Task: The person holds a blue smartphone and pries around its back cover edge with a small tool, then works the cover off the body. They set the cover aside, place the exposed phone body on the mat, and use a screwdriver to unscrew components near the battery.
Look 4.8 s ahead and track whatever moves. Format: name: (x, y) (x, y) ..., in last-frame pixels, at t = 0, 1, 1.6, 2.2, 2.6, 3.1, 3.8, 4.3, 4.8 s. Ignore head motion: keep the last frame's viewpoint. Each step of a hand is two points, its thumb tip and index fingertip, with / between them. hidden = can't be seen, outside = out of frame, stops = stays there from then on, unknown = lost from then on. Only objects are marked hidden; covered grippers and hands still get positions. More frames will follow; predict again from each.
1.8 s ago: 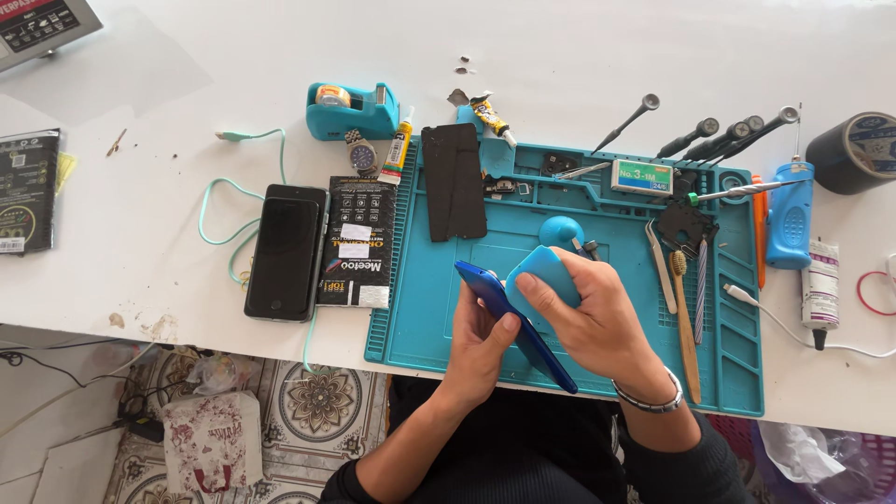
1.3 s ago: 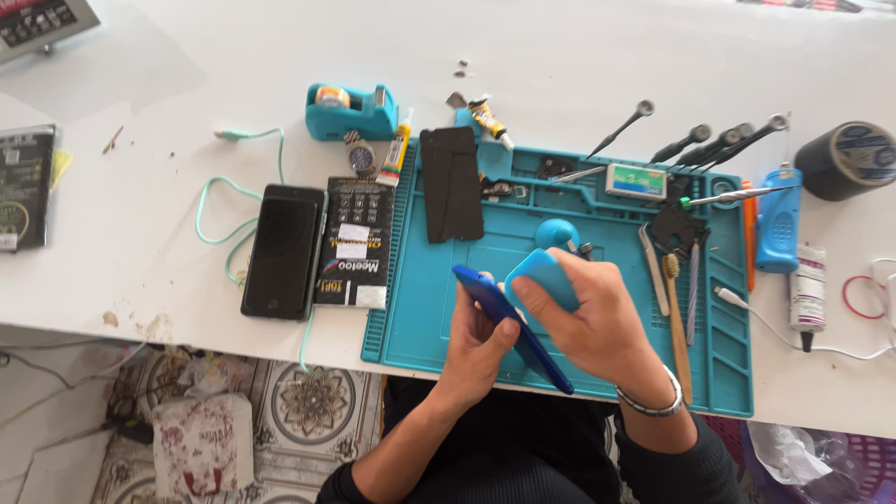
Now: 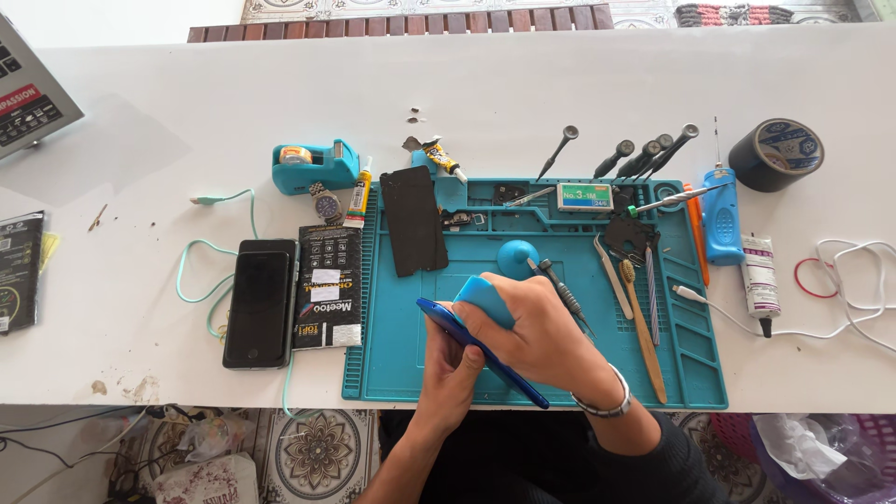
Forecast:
blue smartphone: (483, 351) (501, 356) (506, 365) (519, 346) (542, 330) (504, 308) (496, 300) (463, 295) (484, 293)
teal plastic pry card: (484, 302) (513, 308) (522, 328) (556, 322) (593, 314) (561, 281) (555, 284) (520, 358) (541, 349)
left hand: (476, 345)/(467, 307) (494, 356)/(484, 313) (500, 368)/(487, 322) (548, 371)/(514, 287) (587, 374)/(549, 305) (530, 326)/(488, 278) (515, 322)/(471, 249) (473, 313)/(453, 271) (499, 312)/(482, 276)
right hand: (458, 312)/(475, 323) (486, 322)/(511, 339) (497, 341)/(522, 351) (533, 330)/(550, 345) (568, 314)/(580, 335) (550, 263)/(543, 282) (540, 270)/(532, 285) (498, 354)/(508, 371) (522, 343)/(517, 357)

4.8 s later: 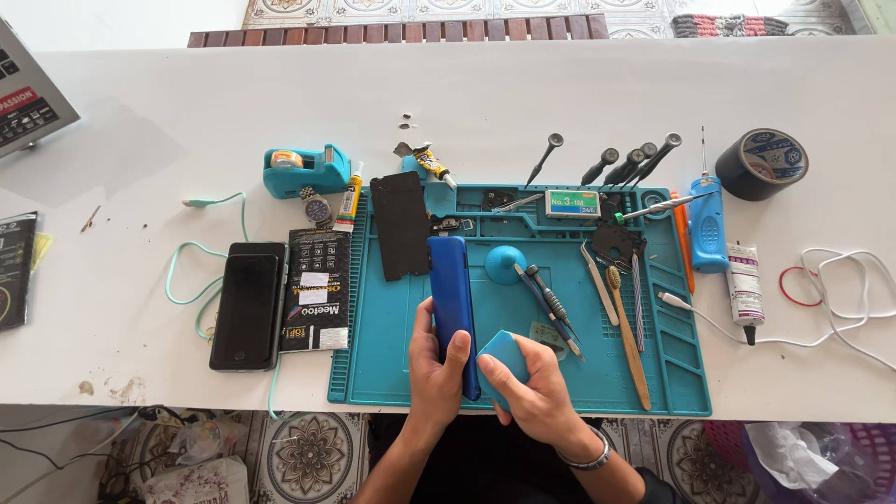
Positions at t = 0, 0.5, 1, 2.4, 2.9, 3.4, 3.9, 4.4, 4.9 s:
blue smartphone: (454, 314) (452, 313) (427, 318) (426, 322) (444, 327) (447, 326) (424, 312) (432, 319) (437, 321)
teal plastic pry card: (503, 364) (499, 357) (485, 366) (512, 357) (498, 372) (498, 360) (489, 338) (489, 355) (500, 351)
left hand: (464, 331)/(454, 297) (458, 329)/(454, 301) (434, 331)/(431, 309) (435, 335)/(432, 315) (456, 346)/(445, 318) (464, 344)/(448, 316) (428, 324)/(430, 306) (440, 332)/(436, 312) (450, 339)/(441, 314)
right hand: (484, 358)/(482, 370) (480, 351)/(480, 367) (467, 366)/(467, 378) (543, 337)/(486, 342) (470, 378)/(474, 365) (482, 350)/(481, 339) (491, 330)/(490, 303) (487, 344)/(478, 321) (489, 345)/(482, 322)

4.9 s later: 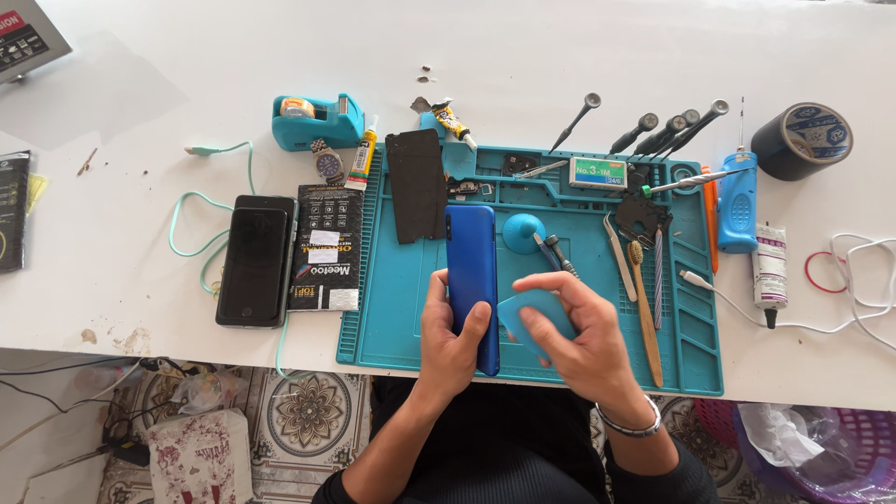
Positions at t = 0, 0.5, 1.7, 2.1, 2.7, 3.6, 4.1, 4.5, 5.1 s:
blue smartphone: (472, 286) (463, 282) (447, 274) (445, 274) (446, 275) (447, 275) (442, 272) (436, 269) (455, 274)
teal plastic pry card: (536, 319) (522, 336) (521, 349) (521, 353) (525, 353) (521, 356) (514, 355) (510, 357) (516, 361)
left hand: (487, 304)/(475, 279) (475, 297)/(465, 278) (456, 288)/(453, 274) (454, 287)/(452, 274) (453, 288)/(452, 274) (455, 289)/(452, 272) (446, 287)/(448, 271) (441, 285)/(444, 270) (462, 289)/(458, 268)
right hand: (525, 312)/(519, 289) (506, 332)/(515, 315) (500, 346)/(497, 335) (500, 350)/(497, 339) (503, 347)/(500, 338) (501, 352)/(498, 346) (495, 352)/(493, 345) (487, 350)/(489, 342) (492, 355)/(495, 355)

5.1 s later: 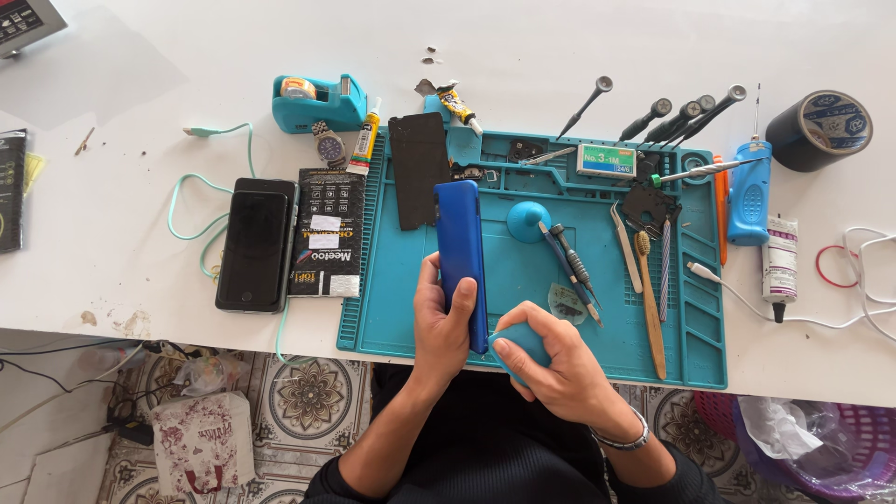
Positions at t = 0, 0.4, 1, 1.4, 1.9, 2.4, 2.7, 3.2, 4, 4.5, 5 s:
blue smartphone: (462, 263) (472, 264) (462, 262) (479, 265) (461, 269) (457, 266) (459, 265) (457, 266) (479, 267) (488, 263) (488, 259)
teal plastic pry card: (521, 350) (524, 347) (518, 347) (525, 350) (542, 352) (523, 352) (516, 341) (512, 341) (533, 352) (534, 349) (533, 345)
left hand: (469, 278)/(465, 257) (478, 281)/(473, 260) (470, 280)/(466, 261) (484, 281)/(480, 261) (466, 283)/(465, 268) (460, 279)/(462, 264) (463, 279)/(463, 264) (466, 281)/(460, 263) (496, 290)/(470, 260) (494, 281)/(478, 260) (482, 266)/(479, 259)
right hand: (497, 344)/(500, 343) (502, 342)/(504, 341) (496, 341)/(499, 341) (502, 344)/(503, 343) (507, 353)/(518, 341) (500, 343)/(516, 321) (493, 332)/(505, 320) (499, 319)/(504, 317) (515, 331)/(524, 326) (521, 326)/(530, 320) (520, 319)/(536, 315)

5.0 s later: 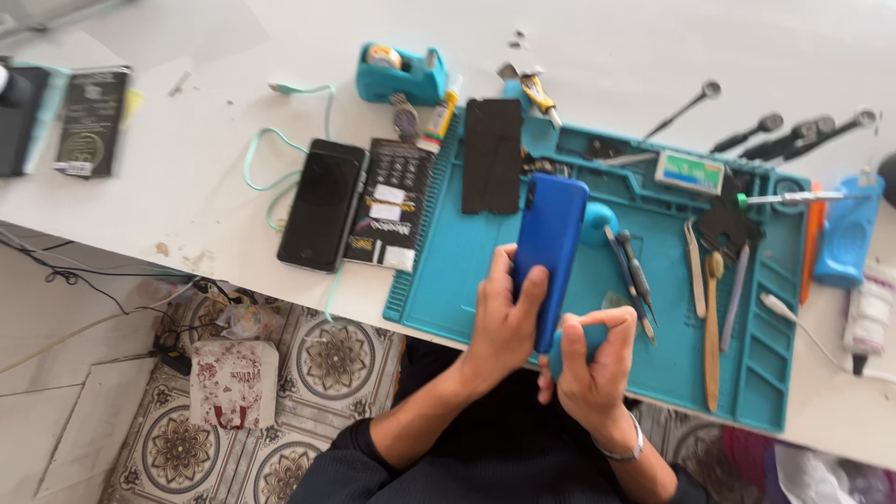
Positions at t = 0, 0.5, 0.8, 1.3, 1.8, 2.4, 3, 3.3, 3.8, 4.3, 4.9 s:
blue smartphone: (547, 259) (527, 245) (513, 246) (514, 248) (517, 250) (524, 245) (523, 260) (528, 257) (536, 253) (565, 257) (539, 246)
teal plastic pry card: (575, 347) (568, 336) (566, 343) (564, 331) (572, 324) (572, 334) (574, 339) (580, 330) (578, 330) (585, 338) (659, 291)
left hand: (543, 265)/(537, 258) (522, 255)/(533, 254) (502, 252)/(518, 260) (503, 255)/(516, 261) (514, 263)/(521, 256) (520, 255)/(530, 251) (521, 266)/(524, 263) (532, 269)/(527, 261) (537, 263)/(537, 257) (561, 263)/(560, 262) (537, 253)/(540, 251)
right hand: (567, 321)/(583, 320) (576, 313)/(583, 314) (577, 310)/(572, 314) (550, 319)/(563, 304) (545, 328)/(554, 307) (551, 330)/(567, 311) (555, 332)/(559, 319) (556, 324)/(560, 311) (553, 328)/(566, 318) (565, 334)/(575, 326) (642, 283)/(649, 275)

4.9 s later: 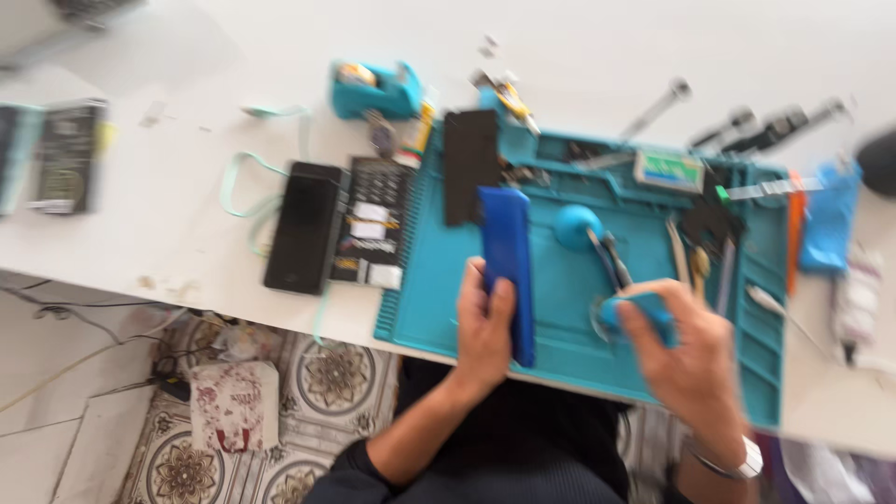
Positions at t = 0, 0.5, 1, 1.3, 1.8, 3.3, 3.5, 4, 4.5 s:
blue smartphone: (508, 272) (511, 288) (516, 307) (522, 305) (521, 296) (523, 279) (529, 281) (531, 279) (545, 282)
teal plastic pry card: (638, 316) (662, 297) (672, 312) stops
small clear plastic pick: (605, 319) (605, 319) (621, 349) (615, 309) (582, 328) (561, 345) (559, 346) (558, 361) (577, 379)
left hand: (506, 281)/(510, 276) (508, 298)/(510, 290) (512, 318)/(516, 309) (536, 328)/(522, 305) (531, 316)/(520, 293) (532, 294)/(517, 279) (542, 299)/(525, 279) (532, 293)/(533, 282) (568, 335)/(545, 285)
right hand: (621, 307)/(628, 298) (574, 377)/(591, 320) (612, 380)/(615, 356) (610, 335)/(632, 336) (581, 342)/(579, 307) (552, 363)/(559, 368) (556, 365)/(562, 371) (544, 367)/(551, 367) (552, 362)/(559, 360)

